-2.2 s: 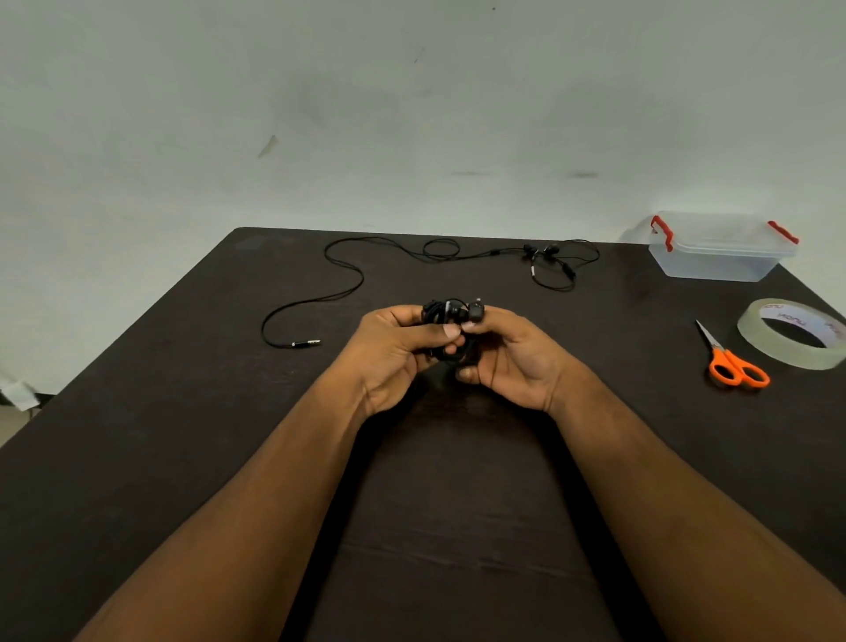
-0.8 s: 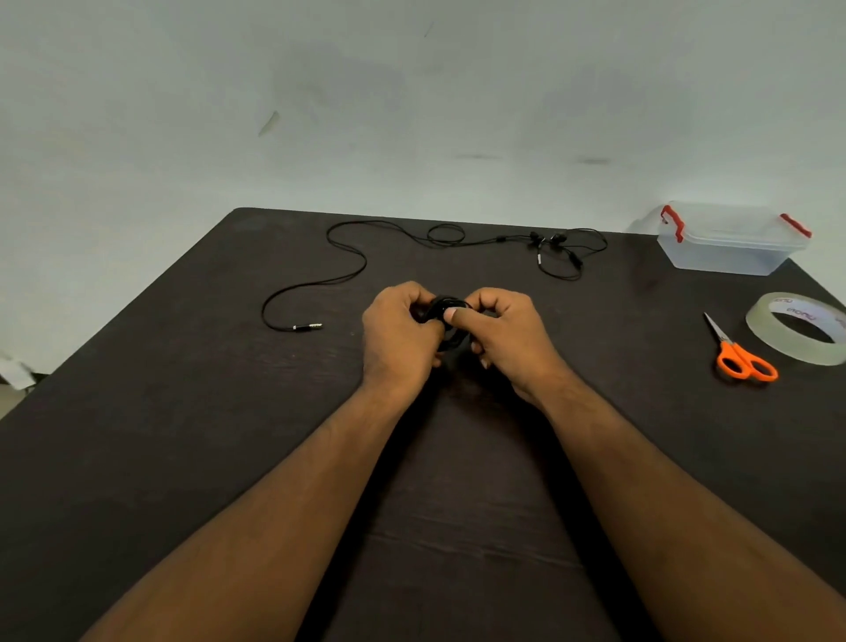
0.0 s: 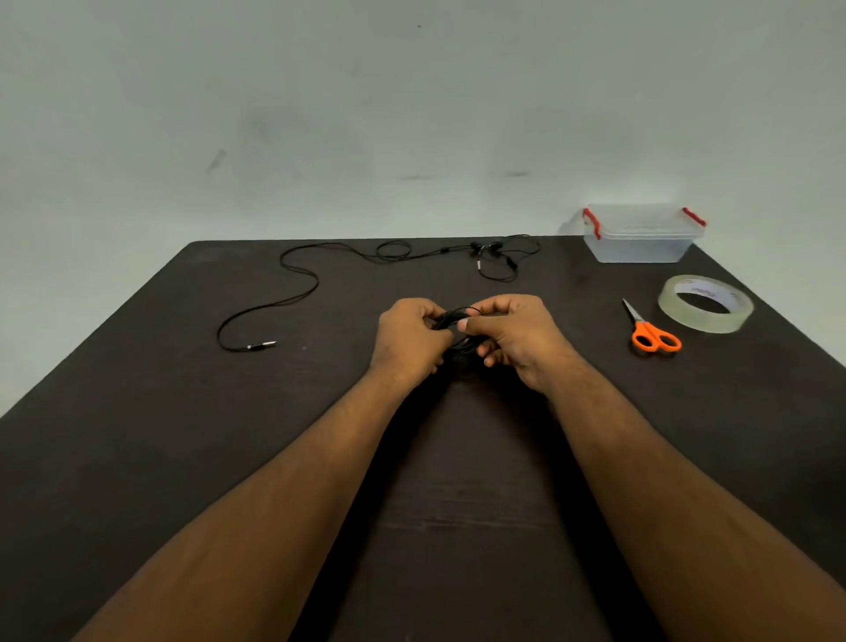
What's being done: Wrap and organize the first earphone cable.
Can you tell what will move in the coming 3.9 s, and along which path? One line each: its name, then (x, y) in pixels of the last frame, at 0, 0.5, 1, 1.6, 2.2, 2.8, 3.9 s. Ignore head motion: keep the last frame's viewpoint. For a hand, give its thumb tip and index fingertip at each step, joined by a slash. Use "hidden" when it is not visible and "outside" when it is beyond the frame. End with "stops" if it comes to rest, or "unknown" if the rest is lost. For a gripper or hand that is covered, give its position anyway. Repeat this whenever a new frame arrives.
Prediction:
black wired earphones: (457, 331) (516, 324) (514, 328) (507, 328) (512, 337) (506, 329) (521, 331)
left hand: (454, 328)/(453, 325) (518, 324)/(504, 301) (512, 322)/(508, 297) (514, 315)/(503, 318) (504, 306)/(492, 298) (510, 326)/(499, 316) (506, 319)/(491, 325)
right hand: (459, 326)/(468, 320) (529, 321)/(534, 339) (520, 319)/(525, 320) (520, 312)/(523, 321) (519, 308)/(520, 319) (512, 322)/(515, 321) (510, 330)/(513, 332)

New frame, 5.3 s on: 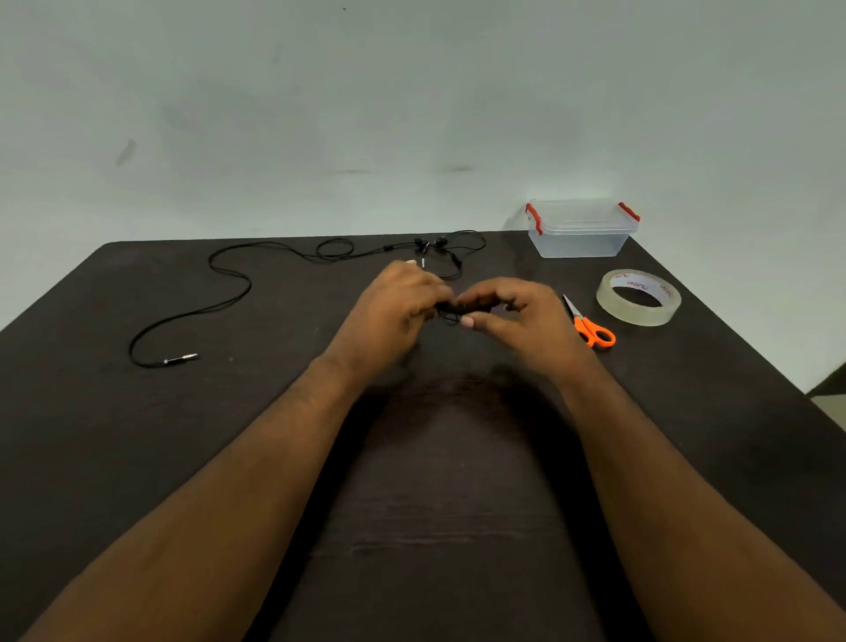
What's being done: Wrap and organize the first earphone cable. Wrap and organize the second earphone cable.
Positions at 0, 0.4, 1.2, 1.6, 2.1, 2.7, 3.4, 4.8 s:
black wired earphones: (455, 311) (474, 360) (476, 357) (475, 365) stops
black wired earphones: (312, 255) (312, 255) (312, 255) (312, 255) (312, 255) (312, 255) (274, 265) (298, 282)
left hand: (434, 304)/(451, 298) (441, 373)/(475, 364) (480, 394)/(476, 373) (471, 397)/(465, 377) (472, 397)/(471, 349) (233, 359)/(240, 339) (202, 352)/(216, 350) (248, 341)/(246, 343)
right hand: (463, 321)/(458, 302) (489, 382)/(473, 372) (488, 383)/(476, 368) (485, 388)/(482, 375) (475, 397)/(467, 354) (300, 388)/(305, 381) (219, 359)/(212, 337) (278, 336)/(272, 333)

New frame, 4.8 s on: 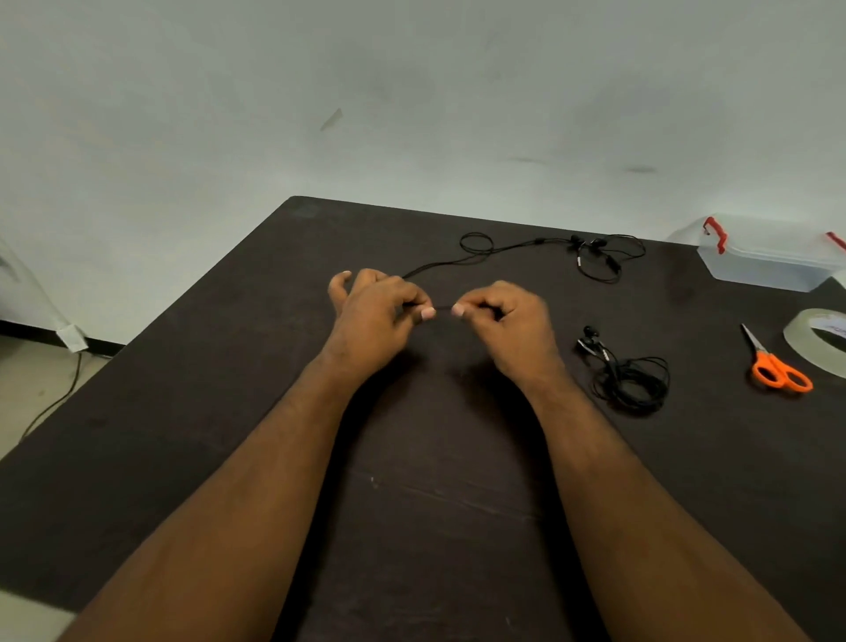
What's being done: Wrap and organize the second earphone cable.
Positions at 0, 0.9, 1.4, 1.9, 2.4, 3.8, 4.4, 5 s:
black wired earphones: (460, 261) (449, 295) (432, 289) (420, 280) (437, 296) (448, 306) (439, 283) (457, 272)
left hand: (428, 307)/(426, 308) (422, 290)/(427, 287) (368, 278)/(370, 275) (296, 253)/(302, 251) (419, 296)/(424, 292) (430, 300)/(425, 255) (387, 288)/(391, 279) (311, 261)/(315, 274)
right hand: (458, 308)/(455, 304) (433, 305)/(439, 253) (478, 282)/(478, 274) (511, 270)/(510, 265) (430, 308)/(432, 259) (427, 312)/(431, 263) (484, 277)/(484, 265) (553, 261)/(558, 252)

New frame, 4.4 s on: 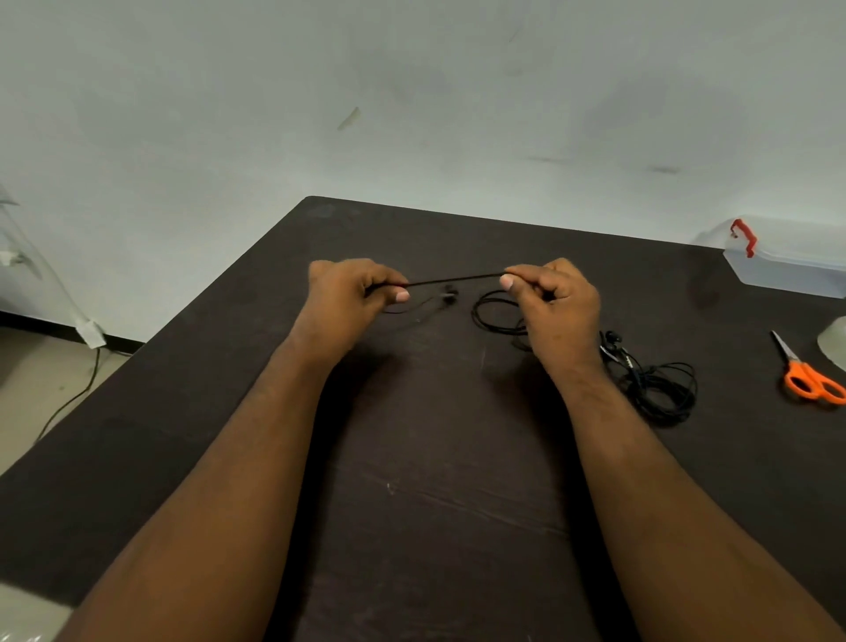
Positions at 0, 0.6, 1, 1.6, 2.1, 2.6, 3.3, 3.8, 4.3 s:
black wired earphones: (456, 285) (475, 273) (472, 275) (454, 285) (463, 296) (447, 288) (430, 313) (450, 297) (391, 278)
left hand: (405, 289)/(409, 280) (328, 260)/(333, 274) (323, 264)/(332, 277) (338, 270)/(332, 250) (463, 300)/(467, 278) (411, 283)/(414, 272) (366, 276)/(364, 239) (434, 295)/(436, 289) (289, 255)/(292, 260)
right hand: (504, 279)/(505, 266) (577, 263)/(582, 254) (571, 264)/(575, 254) (512, 281)/(512, 274) (463, 300)/(463, 290) (477, 299)/(479, 291) (489, 295)/(488, 290) (473, 302)/(476, 295) (493, 299)/(494, 294)

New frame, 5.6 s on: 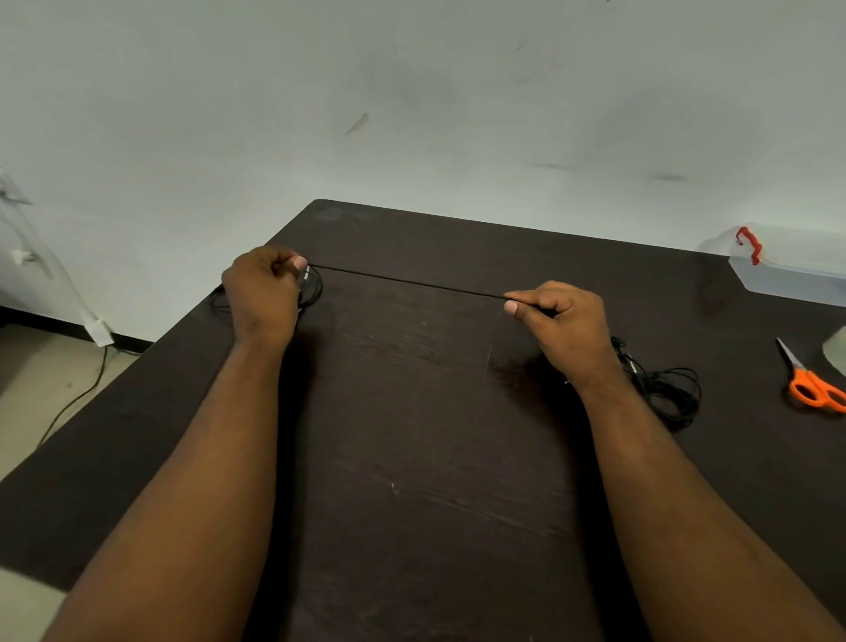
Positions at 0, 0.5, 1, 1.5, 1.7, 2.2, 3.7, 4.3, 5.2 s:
black wired earphones: (390, 278) (356, 290) (367, 270) (362, 269) (352, 280) (353, 283) (364, 303) (353, 299) (491, 295)
left hand: (299, 260)/(302, 260) (486, 317)/(484, 293) (320, 258)/(328, 263) (304, 249)/(312, 258) (298, 247)/(307, 253) (420, 282)/(425, 285) (474, 299)/(481, 313) (454, 294)/(449, 300) (467, 335)/(481, 338)
right hand: (510, 301)/(508, 292) (475, 313)/(473, 309) (505, 300)/(505, 295) (493, 314)/(493, 317) (461, 359)/(454, 370) (574, 177)/(575, 146) (485, 324)/(458, 323) (461, 315)/(455, 328) (513, 265)/(490, 253)

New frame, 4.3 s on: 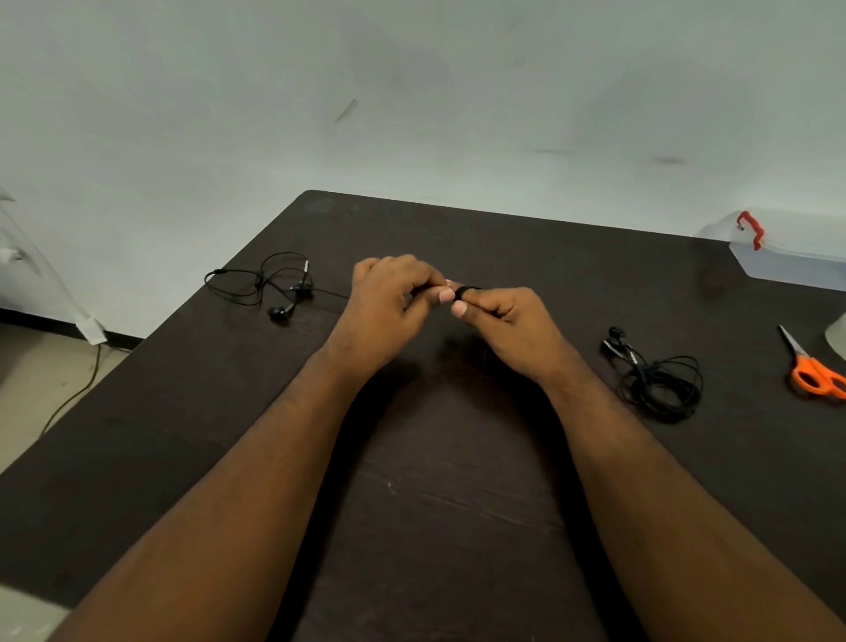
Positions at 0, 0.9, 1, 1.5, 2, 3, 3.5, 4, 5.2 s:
black wired earphones: (344, 294) (486, 287) (498, 278) (457, 329) (512, 276) (490, 290) (475, 284) (441, 338) (470, 308)
left hand: (448, 287)/(443, 292) (462, 328)/(477, 331) (475, 334)/(482, 328) (442, 281)/(440, 285) (478, 336)/(488, 315) (453, 321)/(463, 302) (443, 302)/(444, 301) (421, 267)/(423, 258) (455, 314)/(457, 295)
right hand: (455, 308)/(450, 321) (508, 255)/(484, 244) (503, 256)/(490, 248) (449, 313)/(428, 321) (533, 247)/(518, 230) (498, 253)/(467, 244) (467, 297)/(463, 303) (435, 336)/(421, 340) (465, 281)/(452, 286)

